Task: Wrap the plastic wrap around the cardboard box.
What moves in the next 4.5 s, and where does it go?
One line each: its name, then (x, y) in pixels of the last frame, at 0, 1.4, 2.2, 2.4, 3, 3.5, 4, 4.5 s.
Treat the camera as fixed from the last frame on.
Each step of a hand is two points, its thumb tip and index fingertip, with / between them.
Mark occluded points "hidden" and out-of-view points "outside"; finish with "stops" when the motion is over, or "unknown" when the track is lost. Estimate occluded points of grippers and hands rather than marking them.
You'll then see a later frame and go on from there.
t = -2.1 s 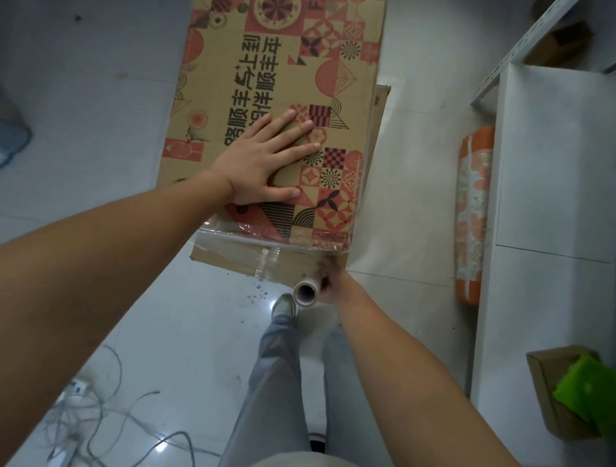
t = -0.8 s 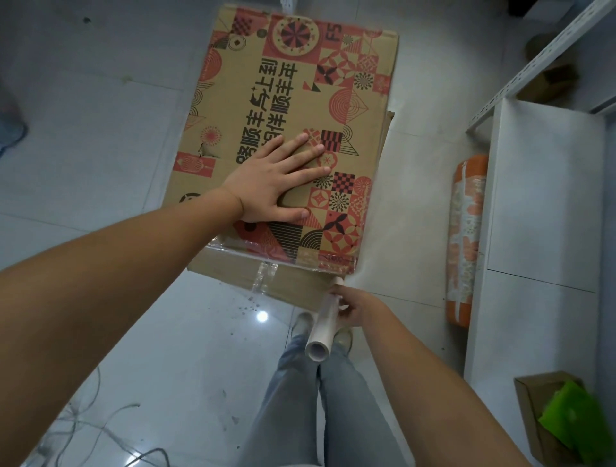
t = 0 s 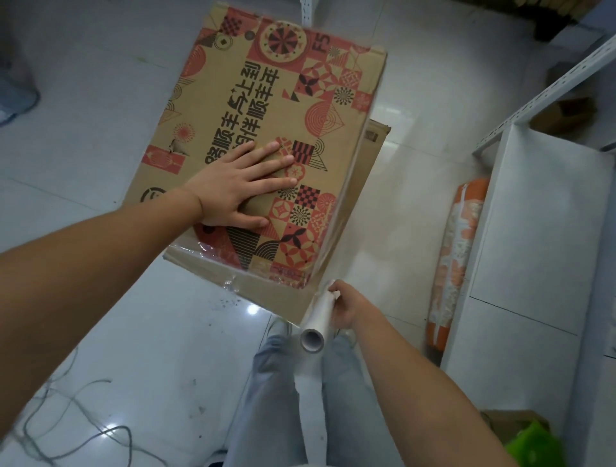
roll of clear plastic wrap: (319, 318) (339, 331) (351, 263) (350, 269) (353, 281) (361, 275) (374, 270) (379, 260)
left hand: (270, 220)/(297, 174) (269, 219)/(294, 174) (269, 222)/(294, 177) (269, 218)/(294, 172) (368, 157)/(304, 130) (338, 151)/(307, 137) (334, 161)/(308, 139) (332, 164)/(307, 143)
right hand: (322, 292)/(322, 297) (326, 314)/(329, 317) (341, 260)/(342, 268) (342, 256)/(341, 260) (344, 261)/(349, 262) (347, 255)/(352, 257) (352, 240)/(350, 249) (360, 234)/(360, 238)

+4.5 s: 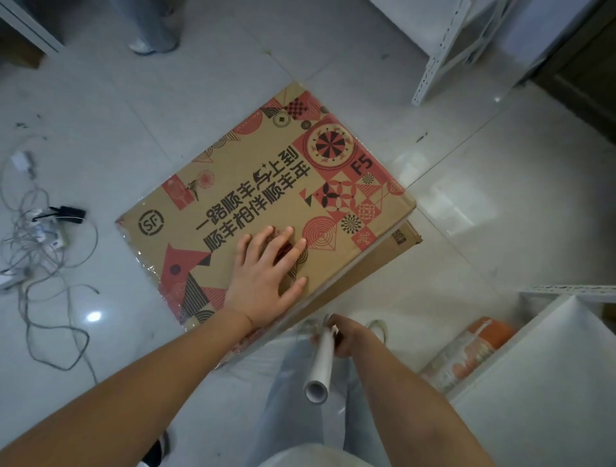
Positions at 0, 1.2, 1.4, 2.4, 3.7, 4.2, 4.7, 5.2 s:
roll of clear plastic wrap: (321, 364) (350, 357) (353, 356) (366, 328) (372, 335) (355, 299) (350, 290) (358, 278)
left hand: (302, 274)/(297, 240) (301, 274)/(299, 237) (302, 271)/(297, 238) (301, 277)/(303, 229) (300, 275)/(301, 228) (298, 276)/(300, 229) (297, 277)/(298, 231) (309, 282)/(299, 237)
right hand: (321, 328)/(318, 332) (342, 316)/(343, 319) (333, 328)/(338, 329) (348, 306)/(352, 306) (354, 305)/(354, 309) (332, 272)/(329, 282) (330, 262)/(321, 270) (352, 274)/(343, 273)

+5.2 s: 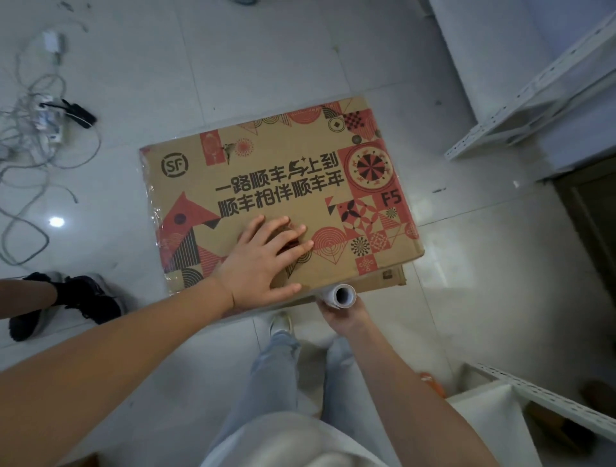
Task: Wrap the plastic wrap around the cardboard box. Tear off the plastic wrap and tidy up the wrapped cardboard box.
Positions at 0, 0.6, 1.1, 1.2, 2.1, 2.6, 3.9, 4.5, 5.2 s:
roll of clear plastic wrap: (339, 296) (327, 297) (333, 327) (333, 326) (329, 311) (330, 330) (330, 329) (311, 355) (302, 370)
left hand: (301, 285)/(307, 239) (300, 299)/(308, 234) (309, 302)/(308, 235) (308, 304)/(307, 235) (298, 301)/(304, 246) (290, 305)/(304, 245) (298, 349)/(289, 338) (277, 315)/(283, 316) (269, 300)/(282, 302)
right hand: (335, 290)/(327, 286) (315, 330)/(330, 295) (319, 334)/(325, 317) (322, 336)/(326, 325) (315, 315)/(314, 304) (319, 325)/(316, 320) (315, 327)/(314, 316) (294, 350)/(305, 346) (285, 337)/(287, 333)

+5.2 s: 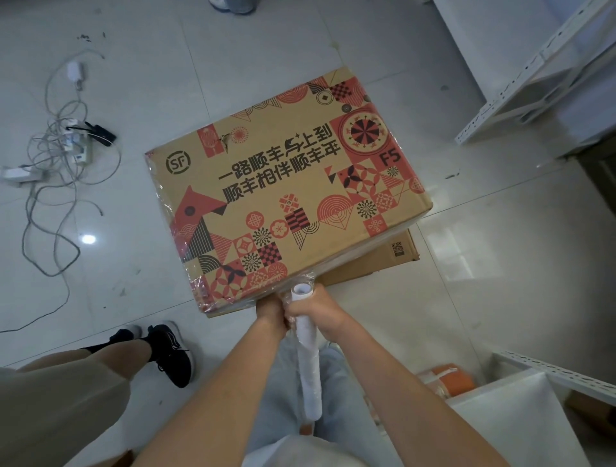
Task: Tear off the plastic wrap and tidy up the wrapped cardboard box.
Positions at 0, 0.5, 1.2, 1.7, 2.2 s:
roll of clear plastic wrap: (307, 347) (306, 360) (311, 358) (319, 363) (321, 353)
right hand: (289, 316)/(290, 312) (293, 336)/(294, 333) (302, 335)/(306, 334) (292, 385)/(290, 365) (324, 317)/(321, 309)

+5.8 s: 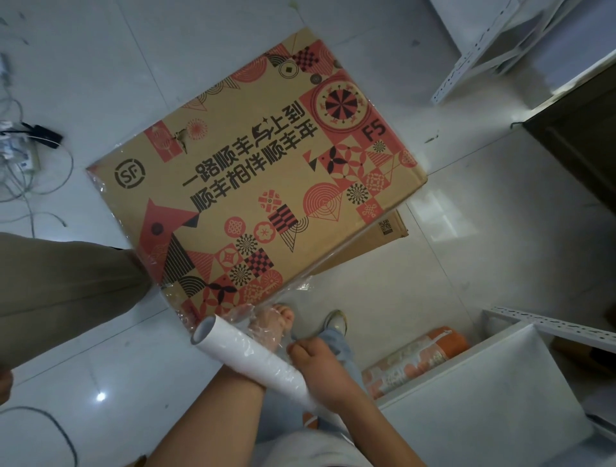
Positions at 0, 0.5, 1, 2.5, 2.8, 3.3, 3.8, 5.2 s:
roll of clear plastic wrap: (265, 368) (267, 381) (271, 405) (363, 171) (357, 165) (368, 160) (365, 183) (450, 187)

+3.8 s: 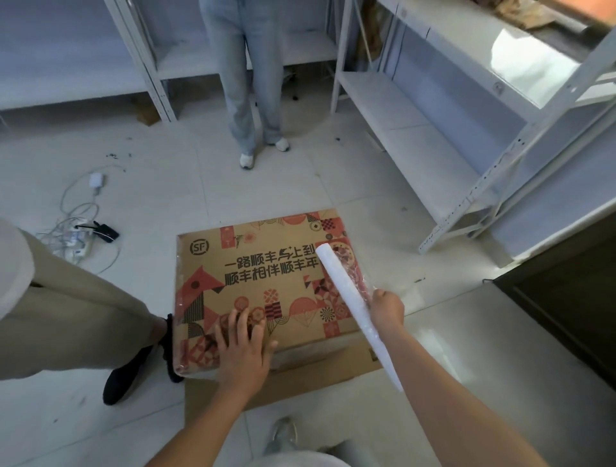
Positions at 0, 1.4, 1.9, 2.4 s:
roll of clear plastic wrap: (359, 313) (419, 324) (366, 308) (359, 347)
left hand: (272, 331)/(258, 339) (398, 315)/(419, 317) (343, 381)/(345, 388) (292, 432)/(297, 434)
right hand: (382, 295)/(371, 311) (417, 336)/(410, 324) (363, 313)/(364, 305) (355, 319)/(347, 311)

